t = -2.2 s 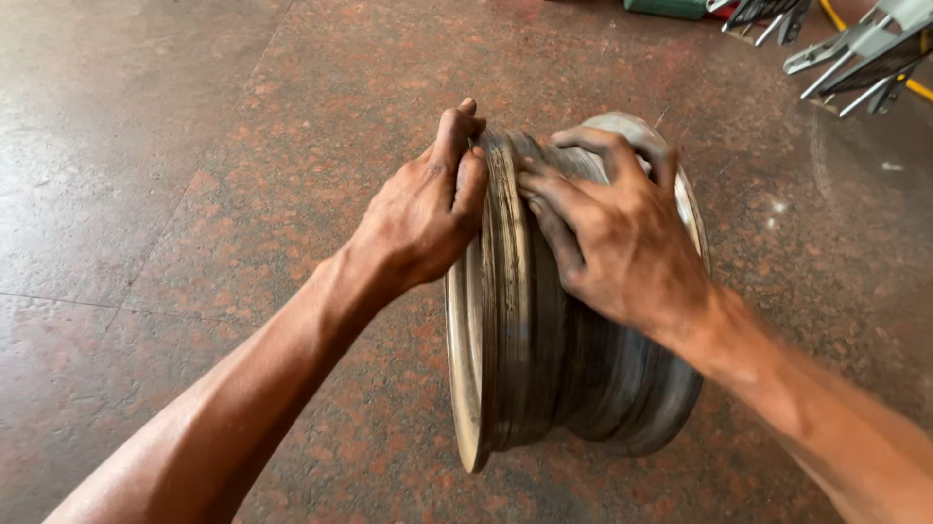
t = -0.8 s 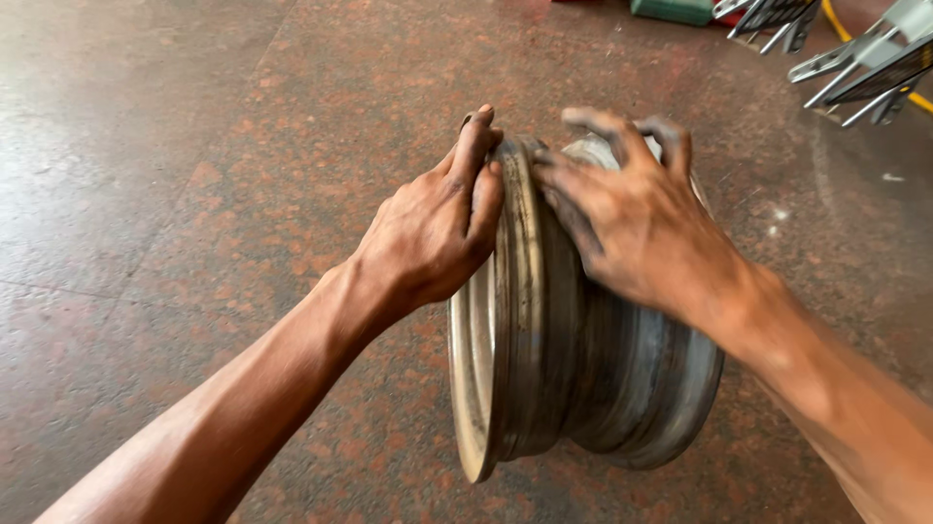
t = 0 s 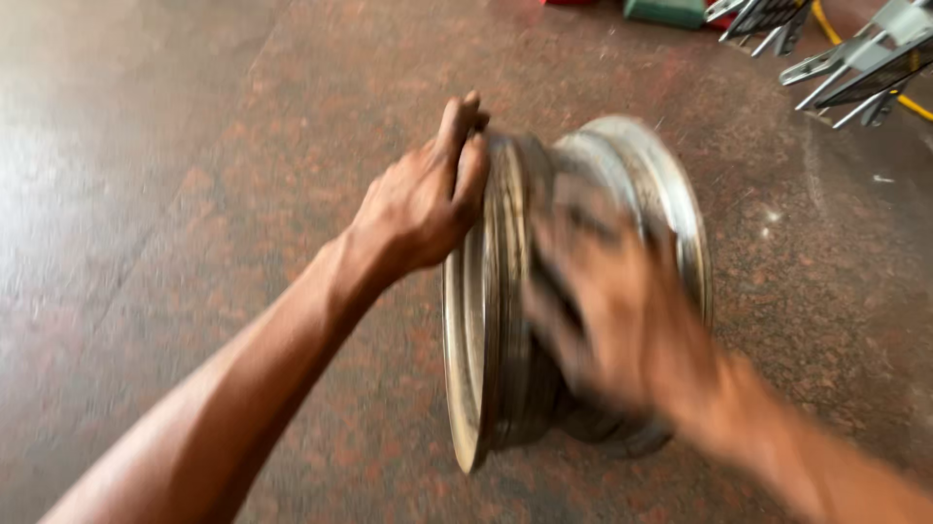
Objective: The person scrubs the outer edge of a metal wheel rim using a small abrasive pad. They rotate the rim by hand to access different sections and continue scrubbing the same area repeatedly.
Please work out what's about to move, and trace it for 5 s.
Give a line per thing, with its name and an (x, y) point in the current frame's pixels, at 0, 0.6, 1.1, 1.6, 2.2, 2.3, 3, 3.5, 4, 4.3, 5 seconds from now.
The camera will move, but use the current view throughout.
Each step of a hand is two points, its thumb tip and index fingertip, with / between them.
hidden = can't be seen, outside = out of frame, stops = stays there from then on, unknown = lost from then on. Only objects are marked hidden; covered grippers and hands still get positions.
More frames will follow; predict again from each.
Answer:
small dark abrasive pad: (561, 233) (555, 197) (560, 277) (552, 188) (554, 271) (554, 235) (555, 177) (557, 266) (554, 261) (556, 285) (557, 210)
left hand: (473, 139)/(467, 97) (473, 135)/(471, 107) (480, 144)/(476, 112) (480, 157)/(472, 109) (474, 142)/(466, 101) (476, 145)/(471, 111) (482, 153)/(473, 108) (477, 125)/(475, 93) (469, 126)/(472, 112) (474, 123)/(468, 101) (476, 161)/(465, 104)
right hand: (534, 301)/(537, 236) (520, 270)/(534, 193) (507, 364)/(532, 273) (513, 242)/(533, 171) (529, 308)/(542, 269) (534, 255)/(537, 225) (558, 214)/(536, 187) (547, 303)/(535, 291) (558, 303)/(536, 267) (553, 323)/(535, 294) (568, 248)/(542, 223)

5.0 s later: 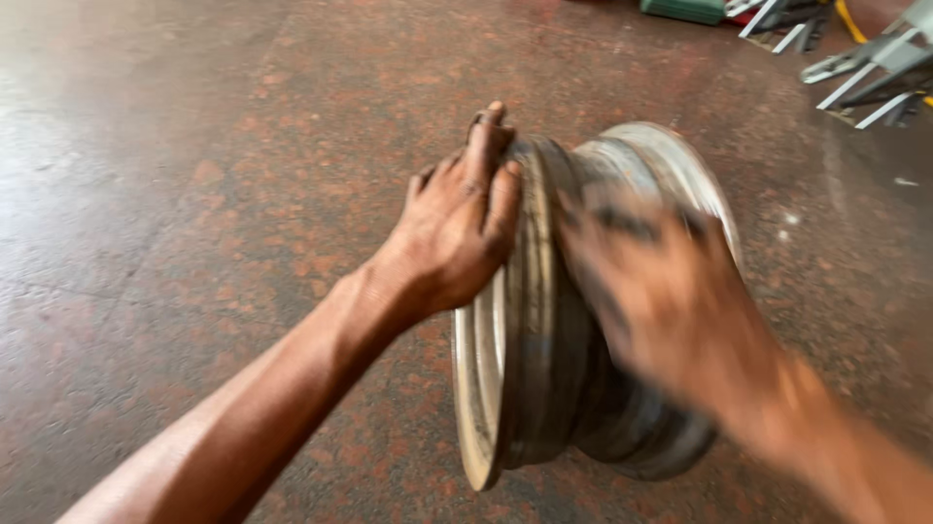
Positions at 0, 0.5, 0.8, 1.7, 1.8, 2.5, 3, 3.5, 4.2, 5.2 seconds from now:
metal wheel rim: (590, 307) (601, 300) (591, 312) (597, 306) (596, 297) (585, 291) (591, 288) (587, 296) (598, 292) (587, 274)
small dark abrasive pad: (586, 223) (601, 225) (592, 220) (576, 228) (579, 213) (578, 188) (575, 238) (576, 191) (581, 198) (564, 261)
left hand: (503, 174)/(490, 113) (515, 151)/(502, 103) (510, 148)/(490, 111) (523, 279)/(503, 325) (511, 223)/(475, 220) (504, 154)/(493, 94) (500, 146)/(497, 95) (500, 174)/(489, 109) (507, 156)/(499, 100) (493, 137)/(497, 105)
right hand: (597, 262)/(570, 236) (598, 306)/(588, 269) (588, 253)/(581, 220) (574, 272)/(572, 228) (572, 257)/(565, 224) (572, 258)/(561, 203) (558, 263)/(558, 232) (587, 245)/(562, 192) (572, 258)/(567, 235) (558, 314)/(551, 283)

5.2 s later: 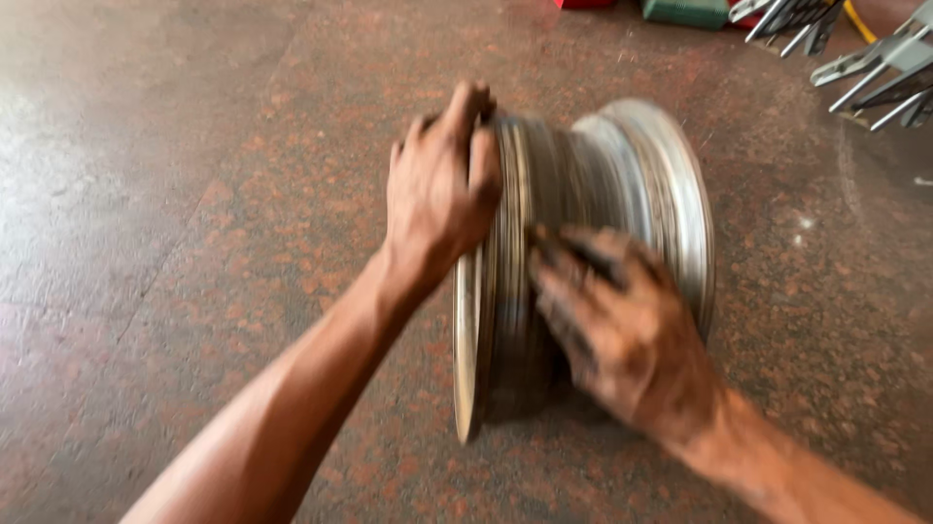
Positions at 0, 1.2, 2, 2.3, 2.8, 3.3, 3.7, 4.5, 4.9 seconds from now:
metal wheel rim: (579, 268) (570, 269) (563, 277) (568, 281) (579, 282) (585, 257) (599, 310) (571, 275) (571, 278)
small dark abrasive pad: (554, 255) (560, 258) (556, 231) (563, 245) (582, 175) (619, 198) (565, 252) (552, 232) (551, 224)
left hand: (479, 136)/(484, 105) (479, 138)/(479, 94) (481, 126)/(479, 98) (483, 136)/(477, 97) (509, 250)/(473, 164) (507, 334)/(477, 234) (544, 284)/(471, 190) (465, 125)/(449, 89) (463, 136)/(455, 99)
right hand: (550, 308)/(542, 277) (555, 287)/(547, 263) (540, 276)/(530, 240) (545, 257)/(534, 231) (571, 209)/(572, 183) (605, 238)/(611, 191) (583, 310)/(570, 260) (549, 292)/(535, 241) (548, 276)/(536, 234)

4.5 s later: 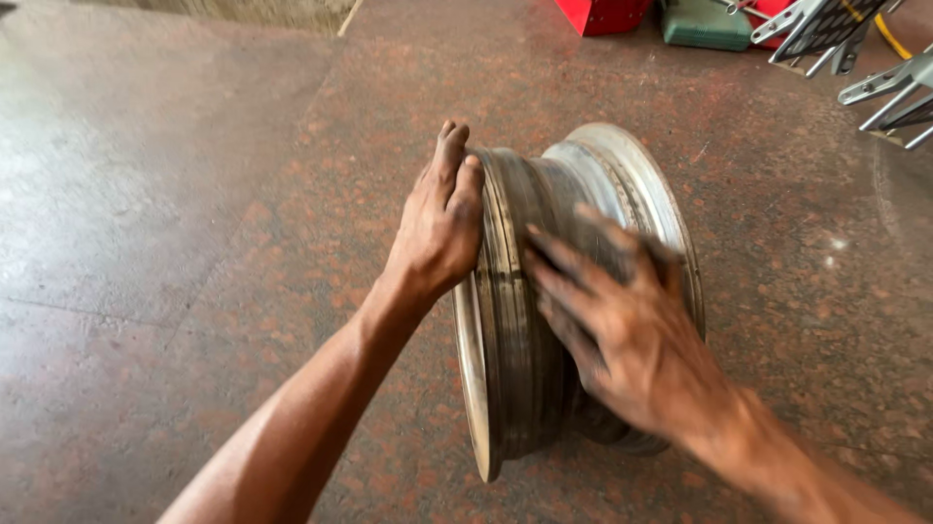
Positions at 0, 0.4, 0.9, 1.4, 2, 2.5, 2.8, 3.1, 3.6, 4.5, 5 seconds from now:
metal wheel rim: (574, 298) (575, 301) (579, 301) (567, 323) (572, 310) (572, 300) (572, 306) (568, 301) (566, 302) (562, 310) (558, 304)
small dark abrasive pad: (548, 258) (548, 250) (532, 202) (542, 300) (538, 209) (547, 295) (564, 260) (551, 235) (546, 292) (535, 202) (554, 220)
left hand: (466, 162)/(454, 130) (467, 172)/(462, 138) (468, 182)/(460, 145) (463, 189)/(445, 148) (473, 186)/(459, 140) (469, 169)/(457, 131) (470, 171)/(460, 136) (466, 180)/(458, 145) (460, 176)/(452, 137) (465, 186)/(457, 148) (460, 170)/(455, 137)
right hand: (547, 315)/(532, 267) (547, 299)/(535, 260) (529, 245)/(519, 217) (541, 338)/(530, 298) (531, 240)/(527, 219) (540, 327)/(532, 288) (561, 307)/(548, 274) (535, 273)/(532, 243) (543, 338)/(534, 298) (529, 216)/(523, 191) (555, 246)/(561, 158)

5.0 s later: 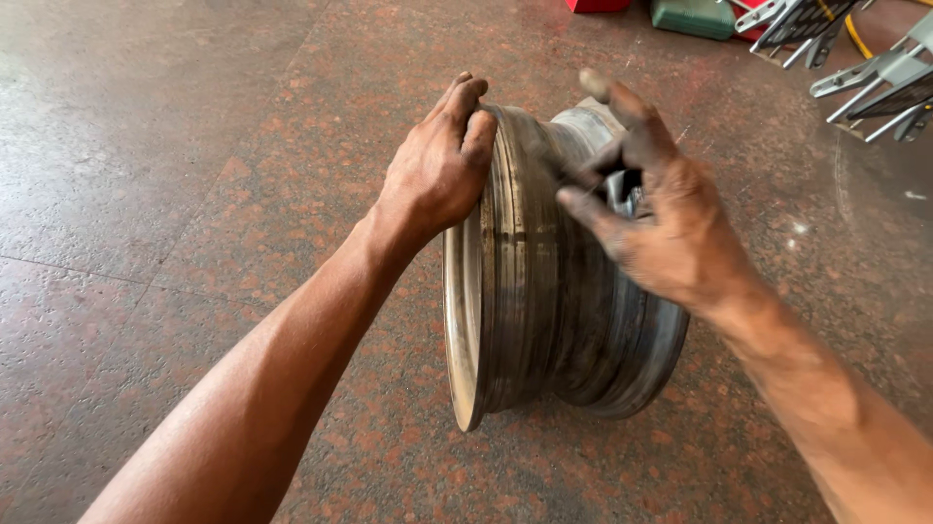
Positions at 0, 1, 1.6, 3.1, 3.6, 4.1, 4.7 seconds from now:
metal wheel rim: (561, 263) (557, 259) (566, 272) (572, 261) (574, 259) (574, 260) (571, 238)
small dark abrasive pad: (571, 175) (550, 252) (545, 247) (554, 231) (550, 190) (557, 274) (557, 202)
left hand: (477, 117)/(470, 85) (473, 115)/(471, 89) (470, 130)/(467, 95) (487, 131)/(481, 91) (482, 133)/(482, 105) (484, 120)/(474, 91) (486, 91)/(468, 65)
right hand: (569, 201)/(585, 111) (575, 294)/(546, 260) (563, 280)/(538, 259) (552, 274)/(546, 257) (544, 229)/(540, 190) (565, 300)/(544, 271) (555, 249)/(546, 221)

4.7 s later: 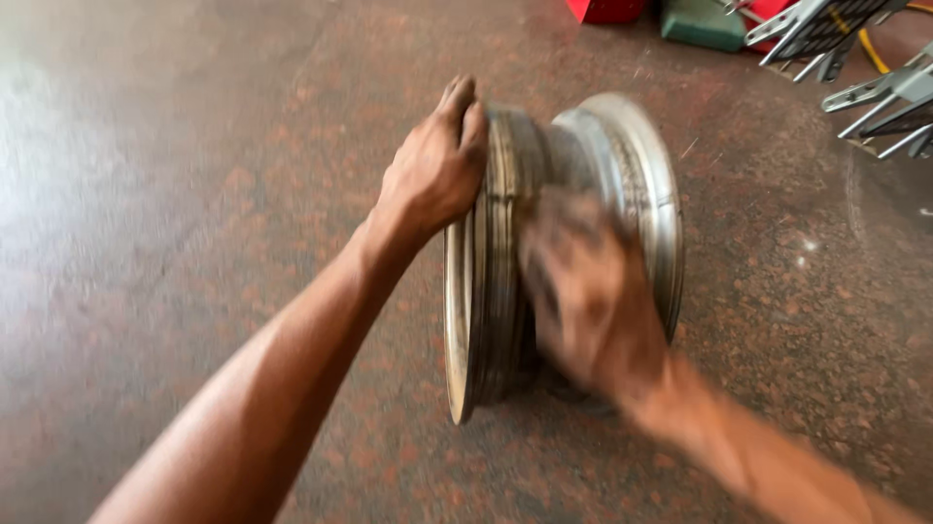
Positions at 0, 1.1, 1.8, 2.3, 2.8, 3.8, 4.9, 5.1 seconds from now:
metal wheel rim: (560, 256) (554, 332) (553, 299) (549, 298) (552, 298) (562, 302) (550, 286) (552, 287)
small dark abrasive pad: (544, 221) (516, 204) (527, 229) (523, 234) (522, 228) (534, 226) (529, 299) (534, 194)
left hand: (472, 107)/(457, 80) (483, 238)/(468, 278) (469, 147)/(459, 111) (457, 148)/(462, 122) (459, 131)/(465, 112) (458, 129)/(460, 117) (459, 112)/(461, 111) (457, 116)/(458, 115)
right hand: (541, 269)/(533, 240) (531, 227)/(522, 198) (526, 274)/(518, 240) (515, 261)/(514, 240) (525, 280)/(508, 251) (538, 275)/(527, 244) (546, 308)/(527, 285) (562, 262)/(532, 233)

